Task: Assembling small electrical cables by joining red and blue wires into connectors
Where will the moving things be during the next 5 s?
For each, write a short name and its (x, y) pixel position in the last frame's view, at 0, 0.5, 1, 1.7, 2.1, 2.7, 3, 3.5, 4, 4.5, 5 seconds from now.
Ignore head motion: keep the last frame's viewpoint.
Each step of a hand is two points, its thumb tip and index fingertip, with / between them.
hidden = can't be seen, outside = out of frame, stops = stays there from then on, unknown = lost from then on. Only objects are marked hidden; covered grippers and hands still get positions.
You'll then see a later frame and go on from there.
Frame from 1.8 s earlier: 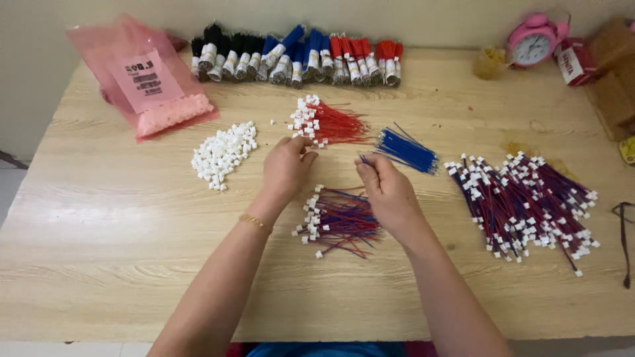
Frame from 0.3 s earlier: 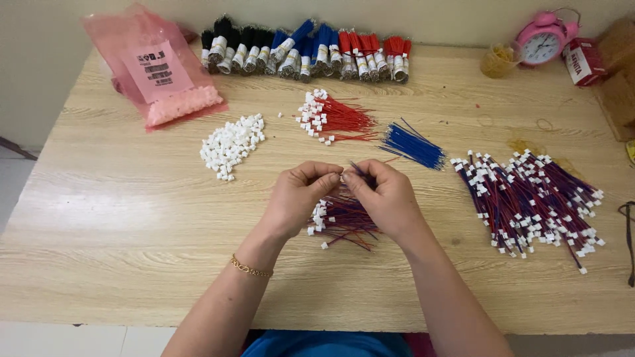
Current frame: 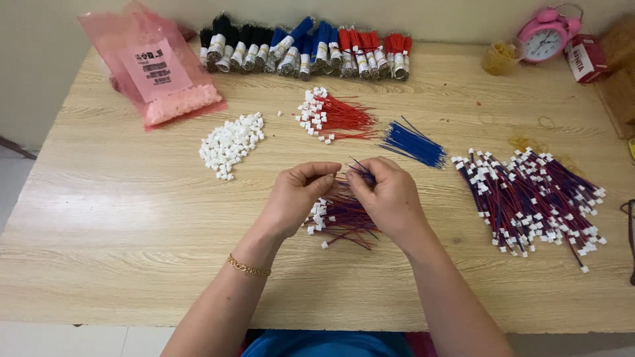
small bunch of blue wires: (363, 173) (364, 173) (363, 173) (355, 175) (355, 166) (361, 156) (350, 160) (362, 168) (358, 172) stops
red wire with white connector: hidden hidden hidden hidden (345, 136) (347, 135) (339, 153) (343, 169) (340, 170) stops
left hand: (332, 179)/(336, 167) (330, 177)/(335, 166) (331, 176)/(337, 166) (337, 179)/(341, 172) (328, 145)/(328, 135) (327, 141)/(325, 136) (322, 156)/(328, 150) (333, 168)/(338, 166) (328, 166)/(335, 162) (325, 167)/(334, 163) (330, 172)/(338, 165)
right hand: (351, 175)/(354, 173) (350, 178)/(351, 177) (349, 175)/(352, 178) (344, 179)/(349, 181) (351, 169)/(352, 177) (362, 158)/(362, 160) (350, 162)/(349, 165) (349, 170)/(348, 172) (347, 172)/(347, 171) (345, 175)/(347, 177) (344, 173)/(348, 178)

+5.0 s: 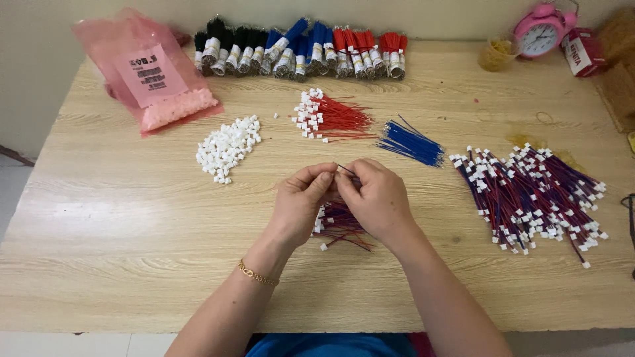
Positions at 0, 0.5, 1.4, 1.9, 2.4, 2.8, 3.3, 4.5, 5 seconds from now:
red wire with white connector: (350, 138) (350, 139) (334, 170) (333, 173) (336, 176) (336, 176) (336, 175) hidden hidden
left hand: (327, 174)/(334, 166) (330, 146)/(328, 139) (326, 174)/(329, 165) (324, 174)/(327, 164) (327, 175)/(330, 166) (328, 174)/(331, 165) (328, 174)/(331, 167) (327, 173)/(328, 168) (316, 139)/(315, 135)
right hand: (340, 174)/(344, 180) (342, 173)/(346, 179) (342, 172)/(340, 172) (341, 174)/(341, 175) (342, 177)/(345, 179) (341, 178)/(344, 182) (342, 177)/(347, 181) (401, 152)/(403, 138) (397, 142)/(401, 136)

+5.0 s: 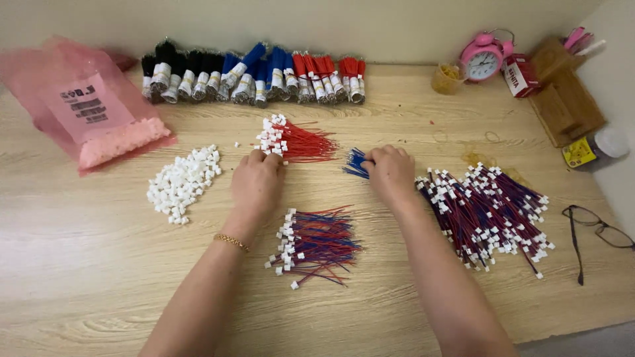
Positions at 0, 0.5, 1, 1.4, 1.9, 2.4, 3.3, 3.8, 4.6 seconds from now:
small bunch of blue wires: (361, 161) (376, 128) (319, 184) (316, 201) (330, 205) (331, 207) (327, 205) (318, 208) (332, 190)
red wire with white connector: hidden (299, 160) (296, 164) (308, 207) (306, 207) (308, 210) (308, 208) (305, 210) hidden
left hand: (280, 168)/(279, 164) (278, 169)/(277, 166) (271, 173)/(271, 168) (301, 206)/(303, 201) (297, 207)/(298, 201) (296, 210)/(299, 200) (294, 209)/(297, 196) (298, 211)/(301, 202) (288, 172)/(288, 168)
right hand: (362, 166)/(365, 160) (379, 132)/(380, 130) (326, 193)/(322, 188) (317, 208)/(317, 205) (317, 210)/(318, 210) (314, 211)/(317, 210) (313, 210)/(320, 215) (308, 213)/(312, 215) (323, 195)/(322, 199)

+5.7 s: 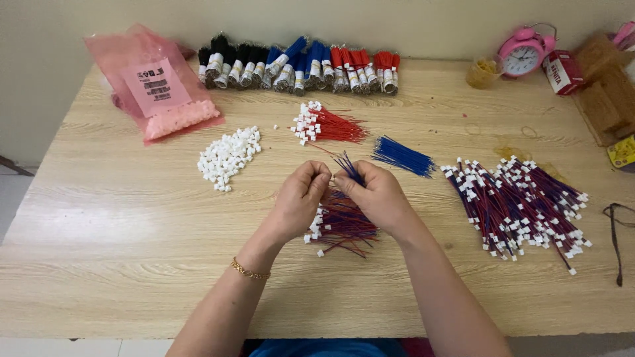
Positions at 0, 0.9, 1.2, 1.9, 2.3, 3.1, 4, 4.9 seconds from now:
small bunch of blue wires: (351, 170) (349, 174) (347, 176) (343, 175) (342, 179) (352, 161) (355, 174) (352, 179)
red wire with white connector: (322, 150) (322, 150) (322, 150) (322, 150) (322, 150) (326, 152) (338, 174) (334, 182)
left hand: (326, 176)/(331, 183) (320, 172)/(331, 172) (318, 171)/(329, 171) (321, 172)/(329, 170) (326, 177)/(332, 177) (308, 148)/(309, 147) (331, 172)/(332, 166) (322, 174)/(325, 169)
right hand: (337, 177)/(339, 179) (340, 176)/(340, 177) (339, 179)/(341, 179) (338, 180)/(343, 178) (337, 181)/(340, 184) (350, 164)/(348, 167) (352, 176)/(350, 178) (339, 182)/(343, 184)

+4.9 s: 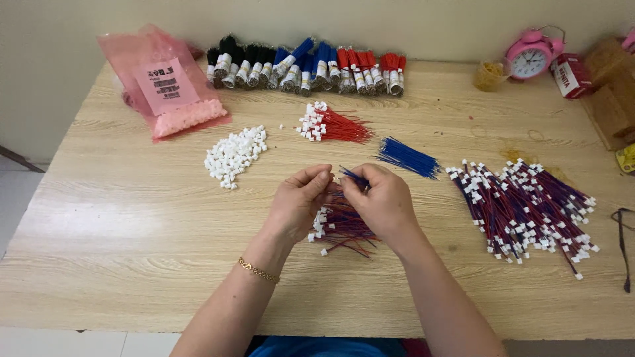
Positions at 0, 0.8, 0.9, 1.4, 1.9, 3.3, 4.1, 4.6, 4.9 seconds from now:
small bunch of blue wires: (355, 178) (354, 179) (353, 178) (351, 178) (380, 134) (356, 158) (360, 174) stops
red wire with white connector: hidden hidden hidden hidden hidden (334, 137) (344, 176) (343, 180) (341, 181)
left hand: (326, 174)/(329, 169) (324, 172)/(332, 168) (326, 173)/(332, 167) (332, 175)/(336, 171) (323, 148)/(320, 143) (315, 133)/(317, 130) (332, 175)/(337, 172) (329, 174)/(336, 167) (327, 174)/(336, 168)
right hand: (342, 181)/(346, 183) (344, 179)/(349, 184) (344, 179)/(349, 183) (341, 179)/(345, 183) (378, 136)/(375, 147) (357, 160)/(357, 167) (350, 177)/(349, 177) (349, 181)/(353, 181) (347, 184)/(351, 182)

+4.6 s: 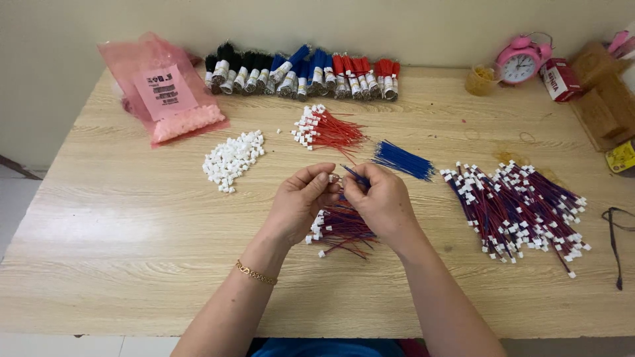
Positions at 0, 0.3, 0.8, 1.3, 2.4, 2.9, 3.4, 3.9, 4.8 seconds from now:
small bunch of blue wires: (357, 178) (354, 179) (353, 178) (348, 181) (349, 163) (346, 166) (348, 169) (354, 176) (358, 176)
red wire with white connector: hidden hidden hidden hidden hidden (324, 146) (342, 169) (340, 176) (337, 180)
left hand: (325, 176)/(332, 168) (323, 175)/(332, 170) (325, 176)/(332, 170) (328, 179)/(332, 177) (317, 150)/(315, 142) (312, 144)/(310, 142) (336, 167)/(339, 162) (334, 175)/(339, 172) (326, 170)/(336, 168)
right hand: (344, 182)/(348, 182) (343, 185)/(347, 183) (343, 182)/(348, 182) (343, 182)/(345, 183) (350, 166)/(350, 168) (350, 169)/(349, 173) (349, 169)/(346, 172) (344, 175)/(344, 178) (343, 183)/(346, 184)

